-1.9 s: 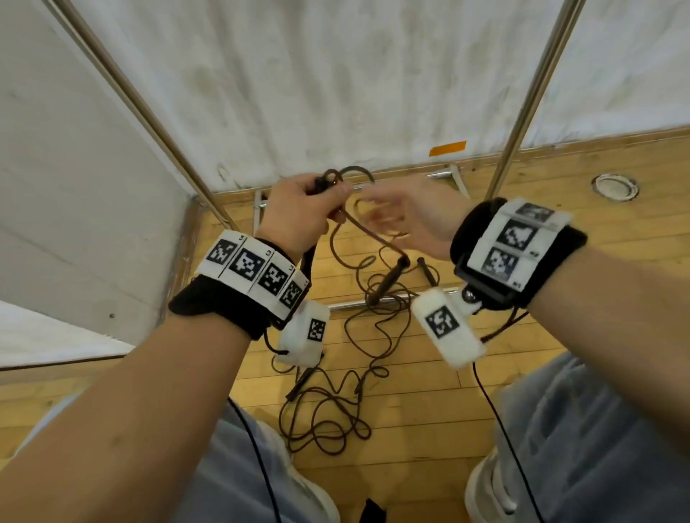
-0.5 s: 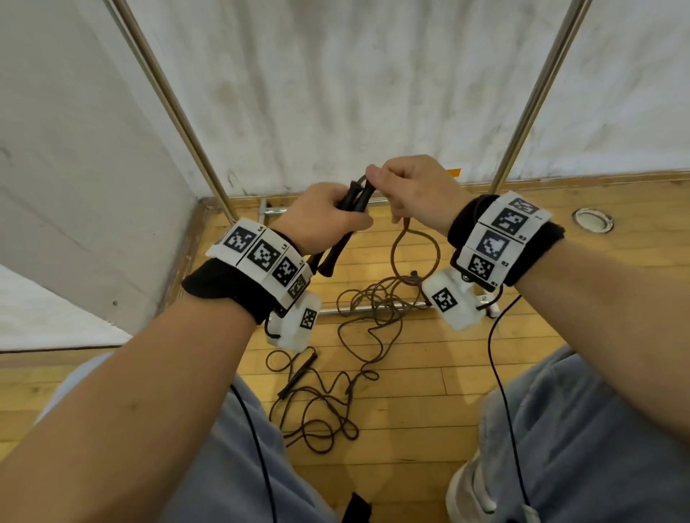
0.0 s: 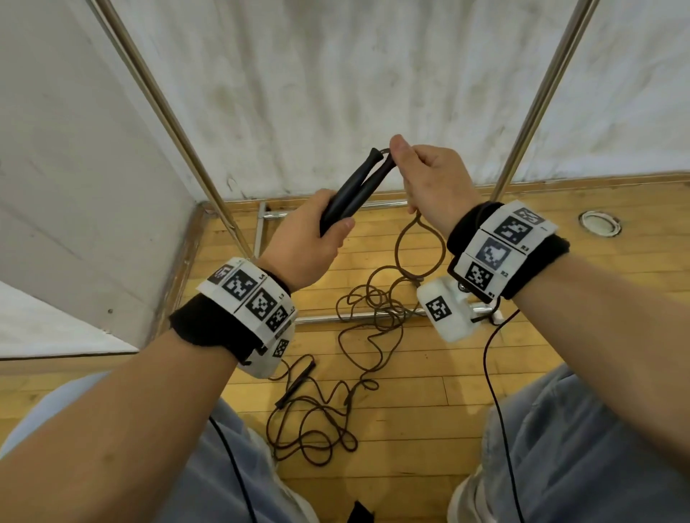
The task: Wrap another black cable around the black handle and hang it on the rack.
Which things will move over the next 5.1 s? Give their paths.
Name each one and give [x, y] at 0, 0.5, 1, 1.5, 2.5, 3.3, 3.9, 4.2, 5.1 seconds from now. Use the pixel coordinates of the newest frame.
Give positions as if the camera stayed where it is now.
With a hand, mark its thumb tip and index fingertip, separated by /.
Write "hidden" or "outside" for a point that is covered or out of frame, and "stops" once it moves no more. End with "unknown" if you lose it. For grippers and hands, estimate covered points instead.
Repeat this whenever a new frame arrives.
jump rope with black handles: [343, 205] [333, 175] [304, 167] [312, 183] [233, 162] [347, 243] [332, 192] [310, 189] [316, 203]
left hand: [354, 216]/[350, 208] [344, 172]/[344, 186] [318, 160]/[323, 172] [320, 173]/[334, 183] [239, 156]/[248, 159] [342, 256]/[346, 256] [343, 202]/[343, 209] [319, 185]/[312, 188] [327, 198]/[315, 210]
right hand: [391, 132]/[398, 179] [366, 192]/[366, 206] [360, 179]/[351, 212] [322, 244]/[334, 272] [325, 245]/[345, 263] [370, 182]/[368, 196] [369, 189]/[362, 201] [339, 219]/[351, 247] [347, 193]/[348, 224]

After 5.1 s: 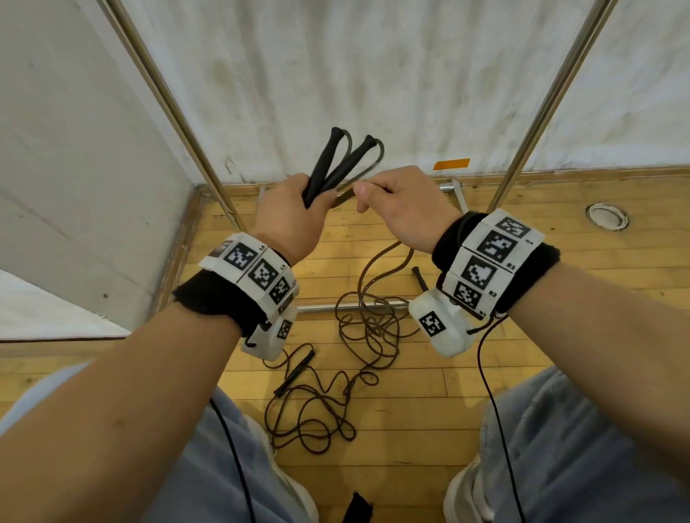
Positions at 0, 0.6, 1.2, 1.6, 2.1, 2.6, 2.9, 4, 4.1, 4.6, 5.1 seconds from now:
jump rope with black handles: [321, 189] [335, 213] [365, 228] [313, 158] [327, 178] [320, 161] [316, 173] [377, 238] [373, 238] [342, 167] [364, 141]
left hand: [332, 183]/[319, 196] [325, 222]/[318, 218] [375, 238]/[366, 234] [321, 149]/[305, 146] [333, 175]/[314, 173] [329, 163]/[310, 159] [322, 177]/[304, 169] [381, 241]/[369, 241] [383, 242]/[373, 242] [348, 160]/[332, 161] [363, 141]/[361, 144]
right hand: [354, 179]/[355, 212] [343, 194]/[356, 229] [396, 161]/[409, 192] [350, 198]/[349, 226] [371, 201]/[366, 217] [347, 206]/[344, 222] [352, 213]/[358, 239] [389, 172]/[411, 195] [393, 172]/[416, 202] [362, 187]/[364, 220] [361, 189]/[356, 210]

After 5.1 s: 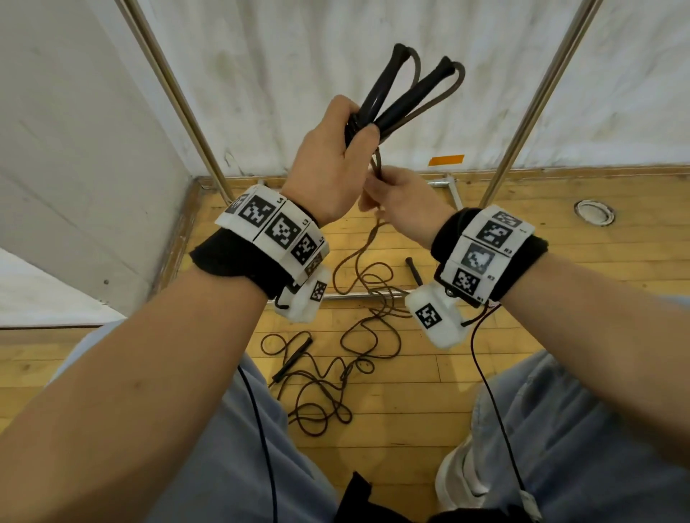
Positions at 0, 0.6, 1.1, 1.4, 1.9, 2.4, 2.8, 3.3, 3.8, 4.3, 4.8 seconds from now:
jump rope with black handles: [367, 125] [338, 120] [332, 150] [332, 169] [367, 205] [369, 207] [353, 163] [364, 165] [351, 155] [323, 149] [344, 197]
left hand: [366, 124]/[364, 127] [348, 112]/[337, 118] [341, 152]/[321, 144] [335, 173]/[325, 160] [381, 218]/[361, 208] [386, 211]/[376, 213] [363, 155]/[350, 169] [373, 156]/[364, 163] [356, 163]/[342, 147] [333, 161]/[315, 141] [340, 206]/[336, 190]
right hand: [362, 171]/[357, 191] [372, 152]/[375, 182] [361, 162]/[387, 196] [359, 188]/[375, 208] [373, 161]/[391, 184] [387, 155]/[403, 187] [363, 170]/[370, 207] [355, 212]/[356, 225] [383, 184]/[371, 201] [366, 195]/[370, 210] [367, 171]/[391, 201]

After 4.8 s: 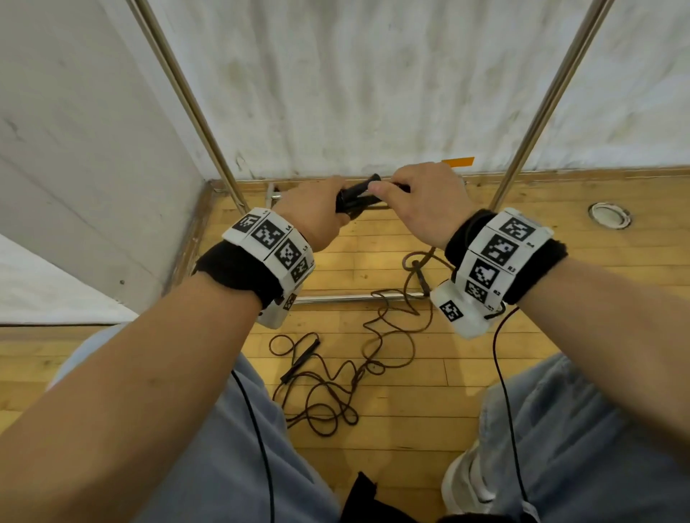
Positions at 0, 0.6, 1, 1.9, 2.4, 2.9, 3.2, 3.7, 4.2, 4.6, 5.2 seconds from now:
jump rope with black handles: [349, 201] [373, 220] [381, 191] [382, 156] [340, 135] [343, 165] [349, 199] [379, 209] [386, 183] [368, 161] [374, 149]
left hand: [346, 209]/[342, 194] [389, 228]/[379, 224] [395, 190]/[387, 194] [392, 145]/[383, 154] [354, 125]/[338, 123] [353, 173]/[338, 159] [353, 210]/[342, 196] [392, 216]/[378, 212] [403, 192]/[385, 186] [384, 163]/[371, 141] [385, 144]/[384, 146]
right hand: [372, 175]/[396, 205] [386, 174]/[420, 203] [389, 158]/[397, 194] [385, 181]/[381, 194] [373, 169]/[360, 195] [369, 177]/[381, 208] [380, 190]/[383, 212] [392, 156]/[403, 185] [392, 154]/[389, 167] [392, 164]/[381, 181] [363, 184]/[360, 190]

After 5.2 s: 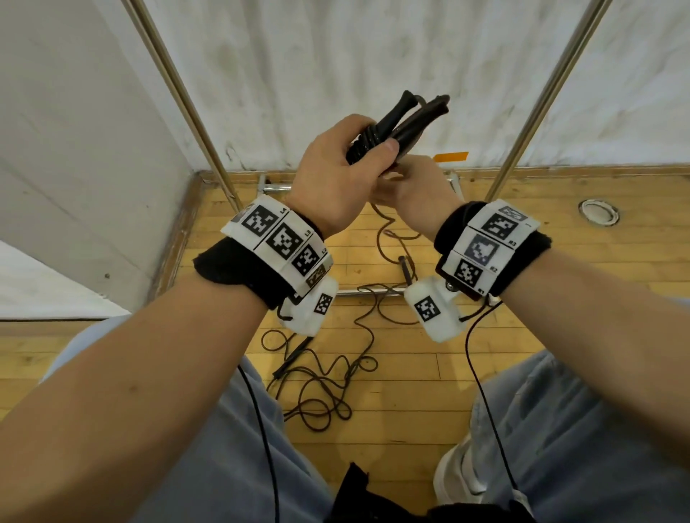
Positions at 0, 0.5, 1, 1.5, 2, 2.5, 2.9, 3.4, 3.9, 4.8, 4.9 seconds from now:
jump rope with black handles: [373, 141] [337, 134] [347, 174] [387, 201] [388, 194] [366, 160] [381, 163] [341, 146] [348, 173] [388, 190] [377, 173]
left hand: [385, 136]/[384, 138] [352, 134]/[335, 118] [353, 184]/[338, 166] [406, 215]/[385, 201] [404, 205]/[394, 188] [388, 161]/[377, 142] [400, 162]/[393, 162] [358, 147]/[342, 129] [358, 183]/[347, 160] [411, 200]/[395, 181] [403, 181]/[381, 169]
right hand: [361, 178]/[358, 184] [369, 166]/[372, 190] [376, 174]/[379, 203] [393, 147]/[407, 178] [391, 150]/[401, 182] [389, 164]/[389, 188] [389, 184]/[382, 177] [376, 180]/[376, 201] [371, 189]/[401, 217] [396, 160]/[400, 180] [393, 170]/[392, 179]

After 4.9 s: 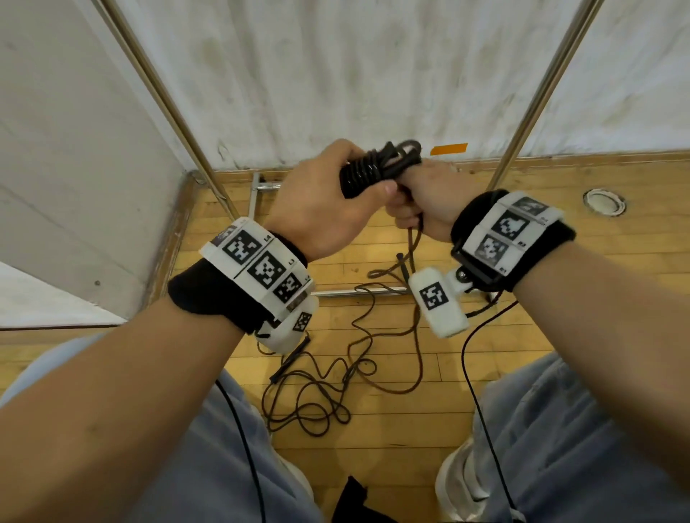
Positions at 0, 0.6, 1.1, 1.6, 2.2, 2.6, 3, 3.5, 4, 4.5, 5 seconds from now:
jump rope with black handles: [363, 173] [347, 161] [323, 147] [321, 147] [328, 187] [376, 201] [370, 175] [336, 152] [333, 174] [335, 184] [359, 218]
left hand: [391, 181]/[367, 169] [369, 157]/[363, 160] [347, 141]/[338, 133] [344, 152]/[325, 129] [345, 200]/[335, 182] [403, 212]/[387, 194] [396, 179]/[375, 186] [363, 151]/[329, 156] [353, 178]/[324, 171] [351, 188]/[322, 183] [376, 219]/[355, 218]
right hand: [382, 169]/[380, 179] [346, 204]/[347, 204] [356, 165]/[353, 190] [349, 164]/[384, 196] [360, 170]/[381, 203] [361, 155]/[383, 180] [381, 131]/[384, 150] [362, 185]/[353, 202] [355, 210]/[365, 223] [369, 213]/[376, 220] [371, 198]/[382, 204]

